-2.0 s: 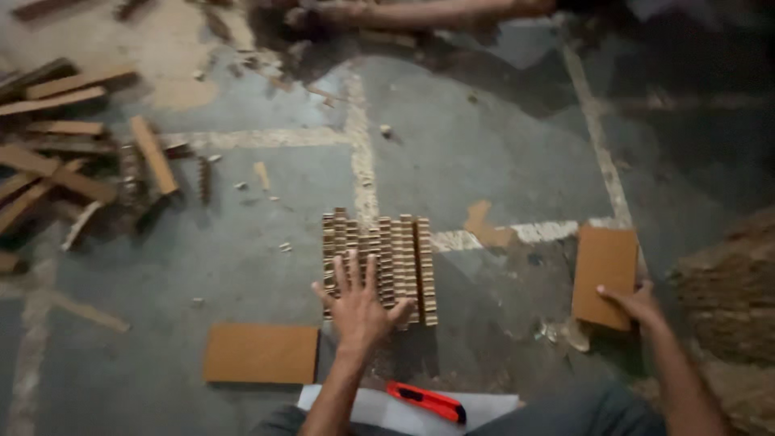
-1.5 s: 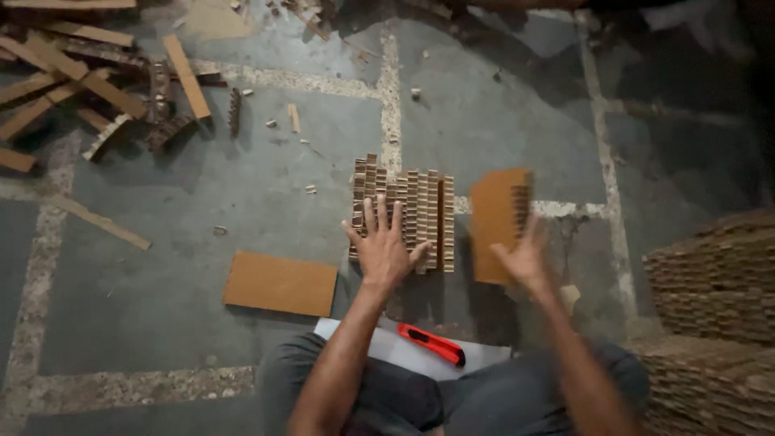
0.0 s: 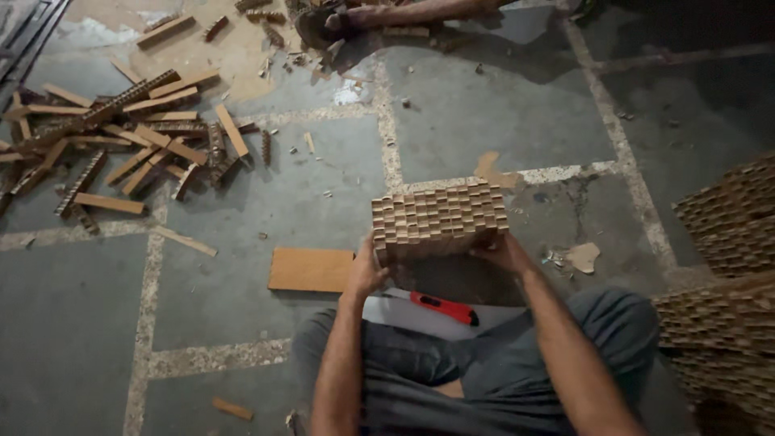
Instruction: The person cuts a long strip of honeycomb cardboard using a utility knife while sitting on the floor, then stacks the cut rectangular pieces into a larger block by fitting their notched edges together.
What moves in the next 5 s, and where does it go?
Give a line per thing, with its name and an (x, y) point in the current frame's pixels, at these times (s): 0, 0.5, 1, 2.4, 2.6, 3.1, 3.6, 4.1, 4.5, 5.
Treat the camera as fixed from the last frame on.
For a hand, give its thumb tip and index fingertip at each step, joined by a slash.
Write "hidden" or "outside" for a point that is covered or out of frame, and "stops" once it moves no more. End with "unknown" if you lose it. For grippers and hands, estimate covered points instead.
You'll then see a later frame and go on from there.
block of stacked honeycomb cardboard pieces: (438, 220) (439, 233) (456, 228) (638, 202) (692, 245) (735, 254) (728, 261) (736, 248) (746, 247) hidden
left hand: (395, 266)/(373, 228) (390, 254)/(383, 243) (401, 236)/(402, 234) (541, 211)/(544, 219) (591, 238)/(589, 244) (622, 239)/(625, 238) (614, 266)/(623, 246) (591, 278)/(590, 271) (599, 287)/(609, 278) (406, 266)/(408, 245)
right hand: (468, 251)/(470, 239) (477, 233)/(490, 241) (490, 233)/(492, 238) (635, 254)/(694, 221) (683, 264)/(735, 239) (728, 272)/(751, 243) (731, 272)/(749, 246) (725, 272)/(738, 248) (705, 267)/(731, 237) (457, 274)/(455, 252)

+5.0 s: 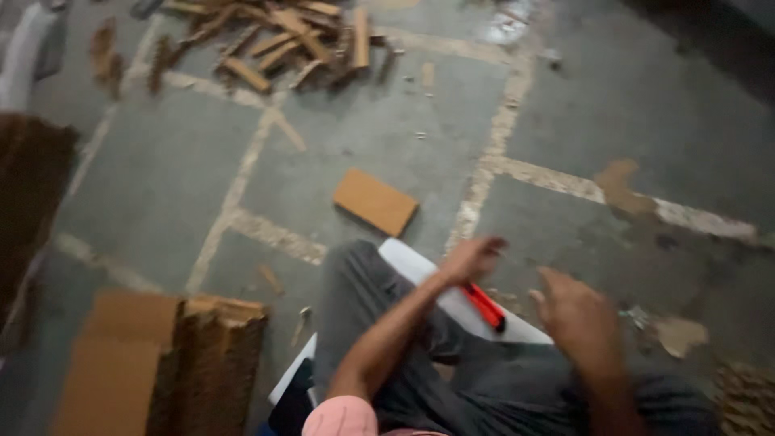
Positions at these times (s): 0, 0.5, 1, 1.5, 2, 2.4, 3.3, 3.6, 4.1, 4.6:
flat brown cardboard rectangle: (375, 201) (420, 182) (485, 265) stops
red utility knife: (483, 305) (489, 276) (464, 239) (436, 252) (468, 244) (477, 250) (579, 253) (572, 259) (596, 267) (605, 273)
long honeycomb cardboard strip: (115, 363) (115, 363) (115, 363) outside outside (13, 398) (276, 231) (291, 233) (328, 215) (339, 211)
left hand: (488, 260)/(499, 241) (439, 235)/(431, 195) (319, 291)/(300, 257) (103, 417)/(87, 391) outside (60, 229)/outside (476, 195)/(476, 183) (436, 218)/(433, 206) (463, 204)/(471, 188) (473, 198)/(479, 187)
right hand: (535, 298)/(546, 274) (496, 292)/(505, 285) (462, 262)/(469, 259) (452, 264)/(457, 258) (480, 256)/(486, 241) (487, 264)/(491, 248) (551, 263)/(559, 260) (550, 269)/(553, 264) (576, 275)/(587, 271) (583, 280)/(600, 272)

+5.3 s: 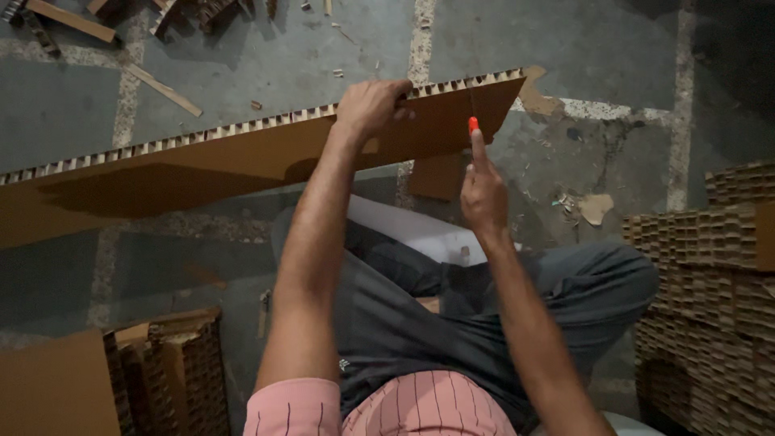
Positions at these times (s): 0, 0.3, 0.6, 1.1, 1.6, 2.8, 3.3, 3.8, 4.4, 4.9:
red utility knife: (475, 128) (468, 127) (465, 119) (448, 167) (496, 153) hidden (527, 152) (460, 130) (496, 153) (523, 169)
long honeycomb cardboard strip: (264, 153) (263, 156) (266, 155) (215, 159) (248, 158) (220, 148) (237, 158) (249, 156) (246, 150) (232, 155)
small honeycomb cardboard rectangle: hidden hidden hidden (489, 104) (642, 93) stops
small honeycomb cardboard rectangle: hidden hidden hidden hidden hidden (494, 117) (685, 144) stops
left hand: (412, 114)/(399, 97) (410, 112)/(400, 96) (407, 114)/(398, 97) (395, 100)/(392, 88) (410, 105)/(409, 92) (405, 93)/(406, 82) (398, 113)/(395, 102) (418, 112)/(413, 94) (413, 95)/(411, 87) (370, 125)/(366, 110)
right hand: (470, 167)/(481, 129) (466, 165)/(473, 124) (460, 155)/(471, 119) (450, 192)/(452, 164) (485, 173)/(509, 135) (450, 196)/(451, 170) (511, 170)/(542, 134) (457, 169)/(467, 128) (441, 192)/(446, 152) (506, 185)/(532, 151)

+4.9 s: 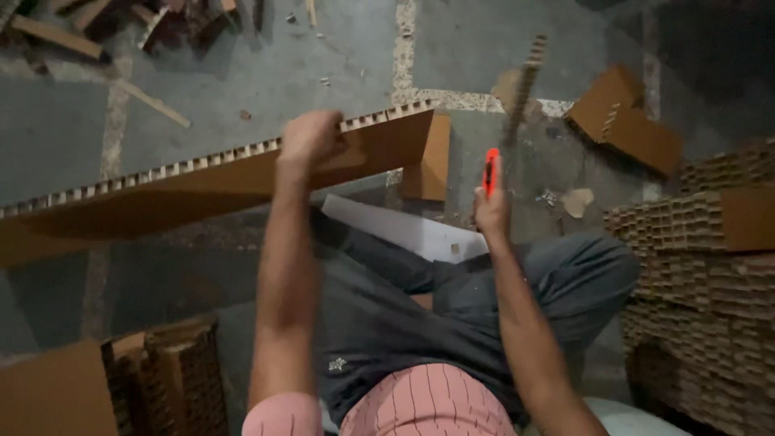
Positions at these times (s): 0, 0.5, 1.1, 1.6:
red utility knife: (492, 173) (446, 153) (435, 135) (428, 192)
long honeycomb cardboard strip: (218, 182) (245, 177) (249, 176) (212, 187)
small honeycomb cardboard rectangle: (524, 91) (555, 84) stops
left hand: (346, 145)/(342, 131) (399, 135)/(387, 117) (397, 127)/(388, 111) (389, 121)/(382, 111)
right hand: (478, 189)/(498, 155) (443, 183)/(455, 145) (433, 168)/(440, 129) (435, 209)/(428, 178)

